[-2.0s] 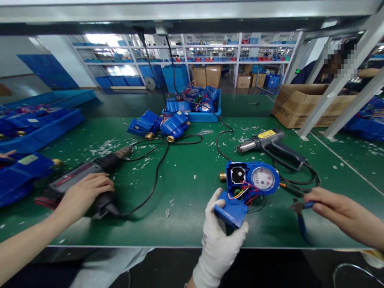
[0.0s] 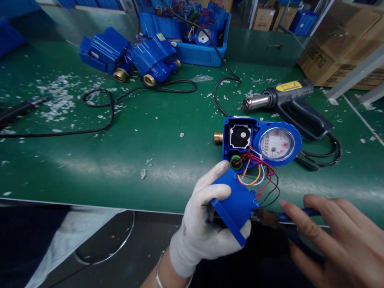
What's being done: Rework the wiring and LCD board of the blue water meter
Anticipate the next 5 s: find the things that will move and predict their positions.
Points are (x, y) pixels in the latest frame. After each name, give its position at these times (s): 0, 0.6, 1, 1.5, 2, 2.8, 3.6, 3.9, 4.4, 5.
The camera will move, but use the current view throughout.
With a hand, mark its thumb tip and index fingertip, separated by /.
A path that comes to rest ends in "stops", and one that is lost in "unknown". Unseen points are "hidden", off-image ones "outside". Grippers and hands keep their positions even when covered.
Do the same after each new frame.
blue plastic LCD module housing: (234, 205) (232, 203) (234, 204) (233, 203) (233, 202) (230, 201) (222, 190) (227, 195) (230, 200) (223, 204)
blue-handled cutting pliers: (283, 223) (281, 226) (284, 224) (283, 222) (279, 225) (279, 230) (298, 219) (291, 223) (286, 209) (281, 214)
left hand: (242, 223)/(226, 190) (241, 221)/(226, 191) (243, 221)/(228, 191) (242, 220)/(227, 190) (241, 218)/(227, 191) (242, 222)/(221, 189) (236, 206)/(217, 183) (238, 211)/(222, 188) (240, 215)/(225, 193) (240, 213)/(217, 200)
right hand: (300, 239)/(285, 208) (293, 243)/(282, 211) (297, 239)/(285, 208) (302, 234)/(283, 205) (294, 240)/(281, 214) (269, 242)/(264, 205) (304, 236)/(299, 206) (299, 239)/(297, 206) (299, 229)/(288, 191) (294, 235)/(285, 200)

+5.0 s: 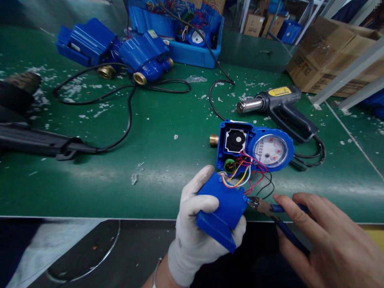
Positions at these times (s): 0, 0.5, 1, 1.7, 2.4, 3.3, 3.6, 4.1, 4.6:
blue plastic LCD module housing: (223, 208) (225, 206) (225, 210) (219, 197) (220, 199) (218, 195) (220, 193) (224, 201) (225, 206)
blue-handled cutting pliers: (277, 215) (279, 213) (281, 213) (274, 218) (275, 224) (285, 216) (284, 205) (276, 217) (277, 218)
left hand: (238, 216)/(217, 205) (240, 215)/(218, 205) (242, 215)/(218, 205) (228, 207)/(213, 193) (229, 207)/(218, 194) (224, 200)/(215, 191) (226, 200)/(217, 191) (232, 207)/(221, 196) (235, 213)/(223, 202)
right hand: (290, 234)/(281, 201) (287, 232)/(282, 197) (295, 233)/(283, 198) (286, 234)/(276, 202) (292, 240)/(277, 212) (291, 229)/(282, 206) (293, 217)/(285, 194) (288, 236)/(276, 202) (295, 236)/(274, 201)

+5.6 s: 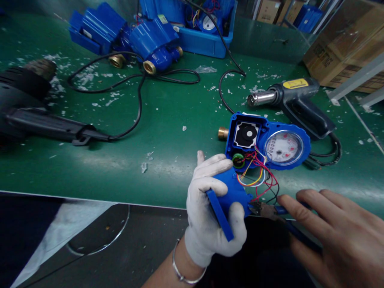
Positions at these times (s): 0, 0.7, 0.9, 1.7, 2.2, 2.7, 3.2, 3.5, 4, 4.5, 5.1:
blue-handled cutting pliers: (281, 215) (280, 214) (282, 213) (280, 213) (283, 215) (287, 211) (284, 211) (284, 213) (282, 209) (295, 221) (287, 216)
left hand: (240, 207)/(230, 196) (239, 206)/(227, 195) (239, 206)/(228, 194) (243, 205)/(229, 196) (243, 206)/(228, 197) (242, 201)/(228, 192) (244, 206)/(232, 197) (245, 208)/(234, 201) (240, 202)/(226, 191) (237, 201)/(226, 188) (238, 202)/(227, 187)
right hand: (304, 229)/(285, 203) (300, 218)/(274, 206) (304, 220)/(280, 205) (301, 232)/(280, 201) (302, 220)/(278, 208) (305, 228)/(284, 197) (308, 230)/(281, 192) (308, 227)/(277, 193) (300, 222)/(279, 204) (303, 236)/(289, 201) (299, 228)/(283, 199)

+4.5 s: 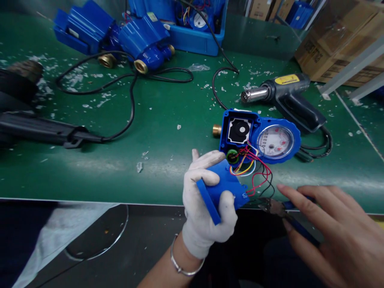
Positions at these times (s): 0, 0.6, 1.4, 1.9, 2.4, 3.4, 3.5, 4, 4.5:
blue-handled cutting pliers: (287, 211) (280, 207) (273, 209) (270, 209) (272, 208) (272, 207) (271, 207) (274, 208) (316, 174)
right hand: (295, 225)/(281, 193) (291, 217)/(276, 191) (290, 217)/(266, 197) (280, 217)/(261, 190) (295, 218)/(266, 197) (291, 217)/(266, 195) (288, 218)/(266, 197) (283, 220)/(266, 195) (312, 193)/(295, 167)

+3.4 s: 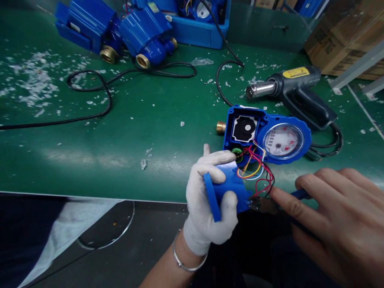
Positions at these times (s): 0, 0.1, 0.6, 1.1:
blue-handled cutting pliers: (278, 207) (278, 207) (279, 207) (327, 174)
right hand: (298, 217)/(272, 194) (296, 218)/(272, 196) (289, 219)/(271, 194) (322, 194)/(304, 166)

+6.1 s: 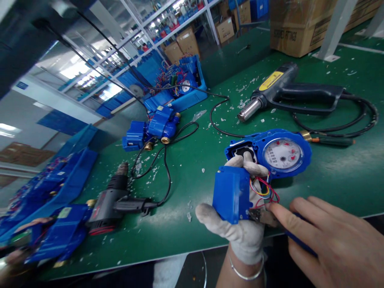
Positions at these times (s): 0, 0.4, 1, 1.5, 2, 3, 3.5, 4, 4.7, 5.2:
blue plastic LCD module housing: (231, 193) (231, 192) (232, 197) (228, 191) (226, 192) (254, 220) (240, 206) (229, 196) (236, 200) (219, 187)
blue-handled cutting pliers: (278, 222) (279, 219) (278, 220) (273, 221) (276, 223) (208, 139) (175, 196) (179, 184) stops
right hand: (298, 229)/(271, 210) (281, 226)/(266, 196) (295, 229)/(268, 208) (283, 225)/(262, 209) (284, 226)/(261, 211) (212, 145)/(202, 135) (183, 200)/(173, 196) (188, 172)/(179, 167) (264, 211)/(262, 217) (278, 211)/(269, 211)

